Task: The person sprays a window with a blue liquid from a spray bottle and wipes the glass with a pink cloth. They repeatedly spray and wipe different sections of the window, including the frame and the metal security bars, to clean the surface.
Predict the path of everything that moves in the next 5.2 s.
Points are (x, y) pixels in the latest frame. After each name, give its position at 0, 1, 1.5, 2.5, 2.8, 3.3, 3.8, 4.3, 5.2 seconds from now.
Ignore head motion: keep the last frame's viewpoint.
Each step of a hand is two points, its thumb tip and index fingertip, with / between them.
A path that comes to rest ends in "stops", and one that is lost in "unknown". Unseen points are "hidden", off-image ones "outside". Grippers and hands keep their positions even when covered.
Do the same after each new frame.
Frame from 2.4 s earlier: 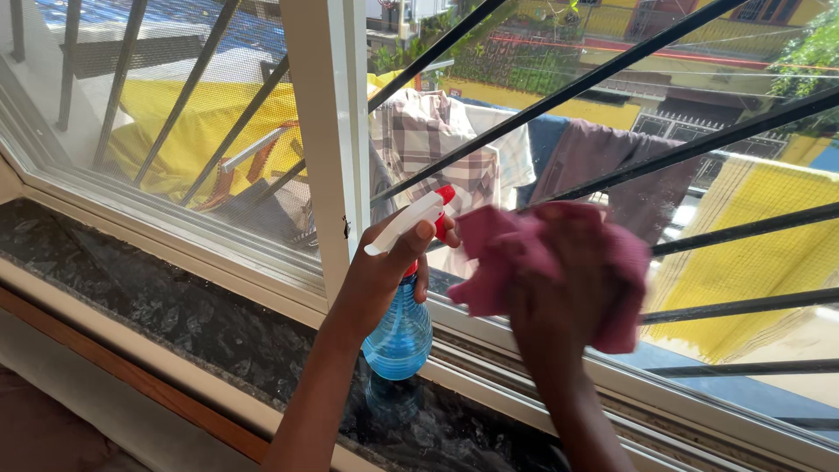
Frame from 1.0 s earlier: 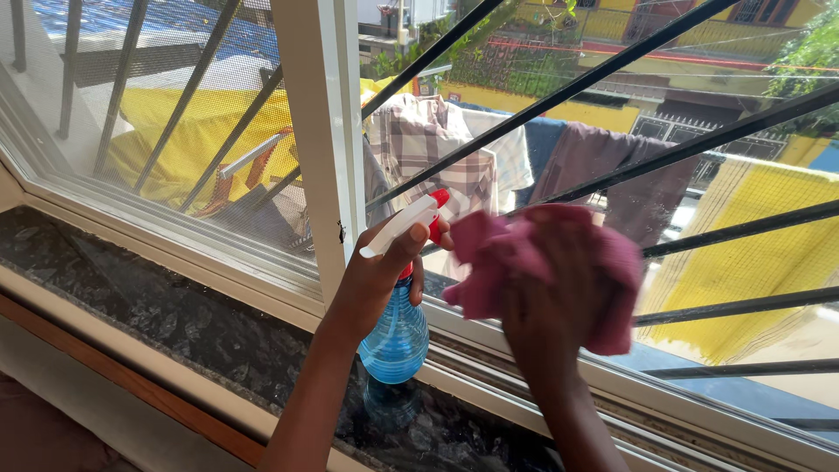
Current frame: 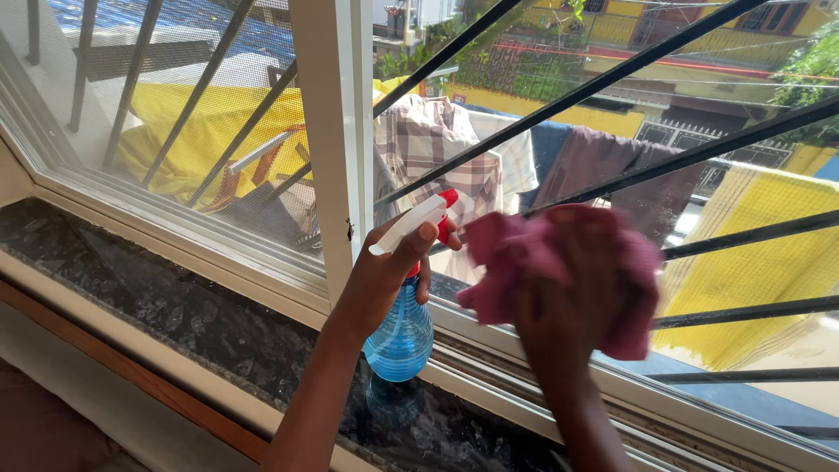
pink cloth: (564, 278) (537, 281) (544, 283) (554, 282) (566, 277) (564, 278) (551, 273) stops
right hand: (530, 277)/(532, 273) (499, 297)/(496, 277) (507, 290)/(505, 269) (515, 287)/(514, 266) (529, 280)/(532, 274) (526, 279)/(524, 252) (528, 276)/(529, 260) (505, 280)/(507, 257) (513, 282)/(514, 253)

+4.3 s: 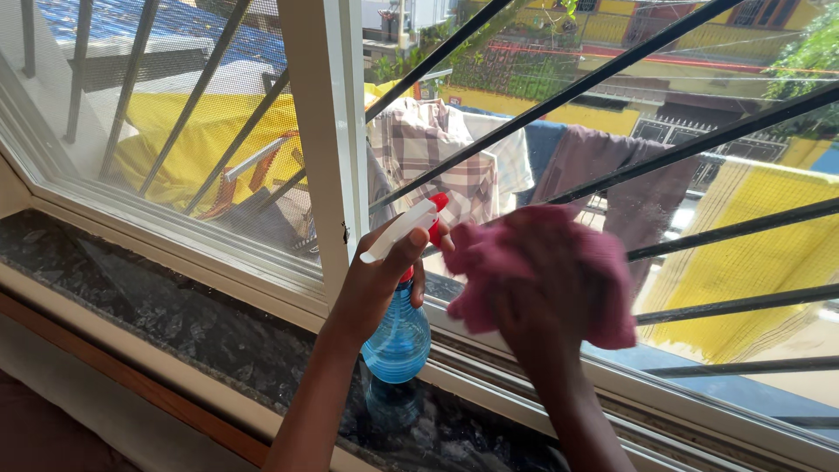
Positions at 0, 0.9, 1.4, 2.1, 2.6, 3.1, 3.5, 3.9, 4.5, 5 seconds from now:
blue spray bottle with white and red trigger: (400, 302) (401, 302) (405, 304) (404, 305) (407, 305) (408, 305) (408, 304) (404, 311) (505, 255) (502, 223)
pink cloth: (543, 273) (547, 277) (544, 280) (524, 287) (546, 284) (620, 274) (546, 283) (610, 281) outside (810, 159)
left hand: (415, 231)/(444, 216) (418, 231)/(447, 233) (423, 230)/(450, 233) (420, 231)/(449, 223) (420, 234)/(448, 242) (434, 238)/(446, 237) (436, 244)/(447, 237) (427, 236)/(443, 251) (567, 134)/(594, 175) (571, 92)/(580, 145)
right hand: (501, 281)/(502, 259) (509, 284)/(509, 254) (506, 287)/(506, 255) (486, 300)/(484, 275) (504, 286)/(504, 262) (589, 268)/(599, 239) (515, 291)/(520, 263) (575, 296)/(594, 252) (768, 152)/outside (735, 170)/(789, 101)

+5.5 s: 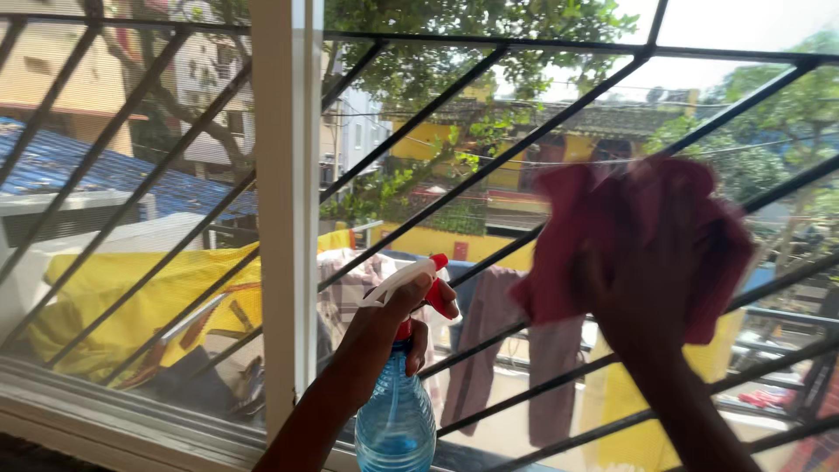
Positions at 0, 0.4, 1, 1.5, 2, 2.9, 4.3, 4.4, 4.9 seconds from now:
blue spray bottle with white and red trigger: (397, 372) (379, 378) (375, 380) (364, 382) (385, 375) (373, 382) (540, 286) (538, 269) (523, 251)
pink cloth: (633, 246) (565, 274) (590, 254) (583, 271) (570, 322) (533, 323) (769, 202) (765, 209) (761, 212)
left hand: (420, 277)/(446, 302) (394, 278)/(421, 306) (389, 284)/(414, 315) (375, 285)/(402, 306) (393, 274)/(424, 303) (380, 280)/(412, 307) (614, 166)/(627, 204) (616, 150)/(636, 176) (598, 125)/(609, 167)
right hand: (585, 247)/(622, 183) (520, 290)/(524, 243) (537, 256)/(556, 204) (525, 273)/(553, 214) (529, 326)/(542, 277) (497, 339)/(506, 282) (706, 204)/(775, 146) (710, 201)/(782, 141) (709, 205)/(758, 146)

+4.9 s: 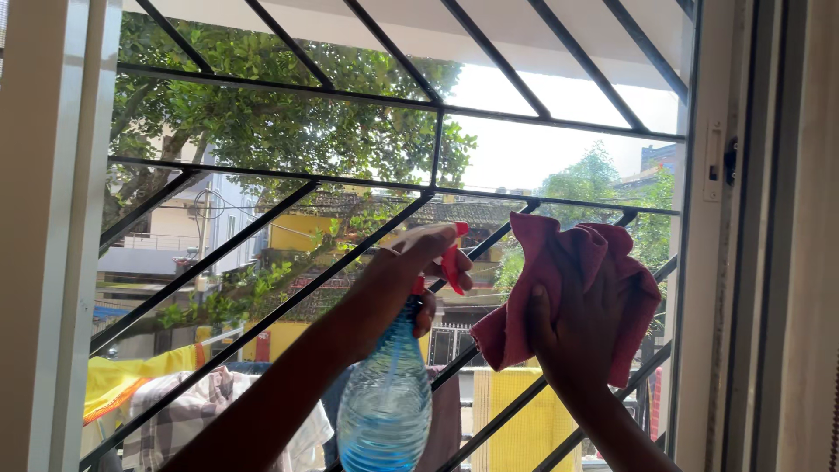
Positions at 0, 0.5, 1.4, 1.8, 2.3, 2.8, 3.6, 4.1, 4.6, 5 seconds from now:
blue spray bottle with white and red trigger: (395, 350) (353, 355) (337, 362) (304, 397) (276, 437) outside outside outside outside outside
pink cloth: (570, 294) (560, 269) (551, 271) (528, 268) (491, 308) (504, 349) outside outside (379, 452) outside
left hand: (444, 233)/(460, 263) (395, 235)/(416, 239) (376, 244)/(392, 272) (335, 279)/(357, 309) (306, 329)/(333, 355) (282, 401)/(308, 422) outside outside outside outside
right hand: (537, 289)/(559, 243) (507, 278)/(517, 220) (504, 275)/(513, 222) (480, 271)/(494, 218) (446, 314)/(462, 261) (462, 349)/(488, 305) outside/(310, 454) outside/(328, 439) (336, 471)/(359, 429) outside/(354, 455)

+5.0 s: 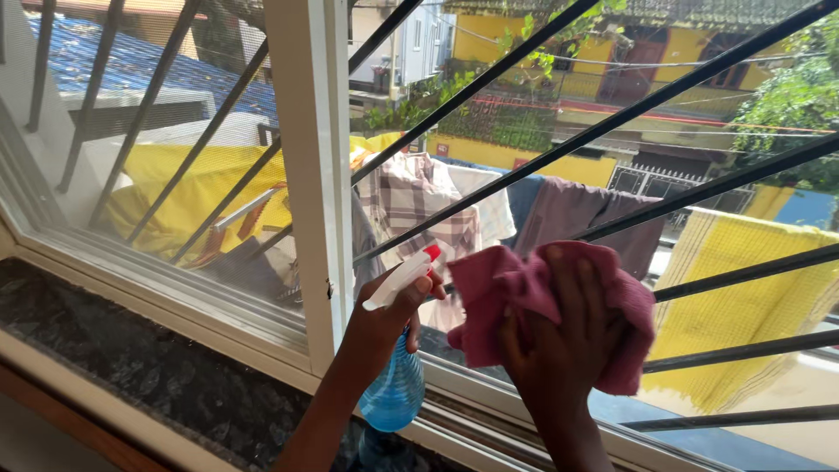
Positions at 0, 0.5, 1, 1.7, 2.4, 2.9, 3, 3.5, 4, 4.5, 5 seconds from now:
pink cloth: (554, 313) (563, 312) (603, 313) (530, 319) (560, 313) (564, 320) (540, 321) (549, 322) (543, 328) (547, 328) (542, 322)
left hand: (421, 281)/(438, 284) (416, 278)/(436, 277) (422, 281)/(445, 280) (422, 285)/(442, 289) (417, 286)/(440, 288) (417, 283)/(439, 265) (420, 281)/(441, 280) (418, 285)/(438, 271) (421, 284)/(443, 290) (432, 280)/(452, 282) (423, 282)/(443, 286)
right hand: (514, 312)/(532, 278) (521, 310)/(540, 277) (558, 302)/(574, 280) (491, 328)/(497, 295) (515, 314)/(526, 283) (522, 312)/(533, 279) (500, 319)/(508, 287) (507, 318)/(515, 288) (509, 323)/(517, 291) (505, 325)/(516, 295) (496, 326)/(503, 296)

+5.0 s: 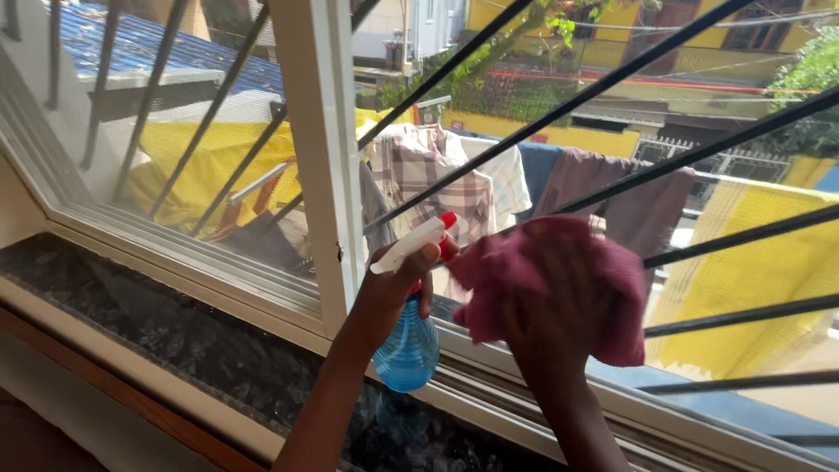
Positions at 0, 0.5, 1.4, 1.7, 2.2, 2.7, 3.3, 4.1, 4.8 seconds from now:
pink cloth: (552, 287) (532, 290) (609, 290) (534, 293) (538, 291) (562, 288) (549, 284) (528, 294) (579, 287)
right hand: (506, 291)/(513, 260) (489, 304)/(491, 279) (567, 277)/(580, 255) (495, 301)/(502, 279) (498, 303)/(504, 273) (522, 287)/(535, 255) (510, 290)/(519, 262) (490, 305)/(494, 279) (540, 282)/(549, 259)

